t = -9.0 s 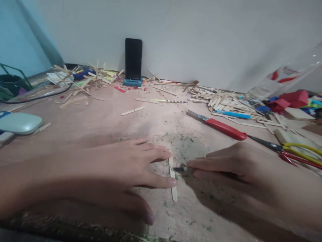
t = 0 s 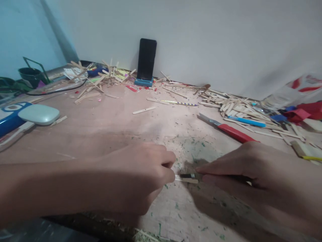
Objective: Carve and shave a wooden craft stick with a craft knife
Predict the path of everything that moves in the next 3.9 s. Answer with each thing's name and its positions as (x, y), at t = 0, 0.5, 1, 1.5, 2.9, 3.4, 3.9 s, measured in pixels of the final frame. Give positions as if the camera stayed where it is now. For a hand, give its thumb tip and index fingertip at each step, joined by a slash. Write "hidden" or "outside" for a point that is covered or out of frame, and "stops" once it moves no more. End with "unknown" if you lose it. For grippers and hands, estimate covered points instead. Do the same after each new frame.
left hand: (159, 181)/(155, 188) (154, 185)/(153, 188) (151, 185)/(154, 186) (154, 171)/(157, 187) (153, 174)/(162, 186) (152, 176)/(158, 185) (153, 177)/(157, 185)
right hand: (196, 176)/(223, 200) (198, 175)/(235, 201) unknown

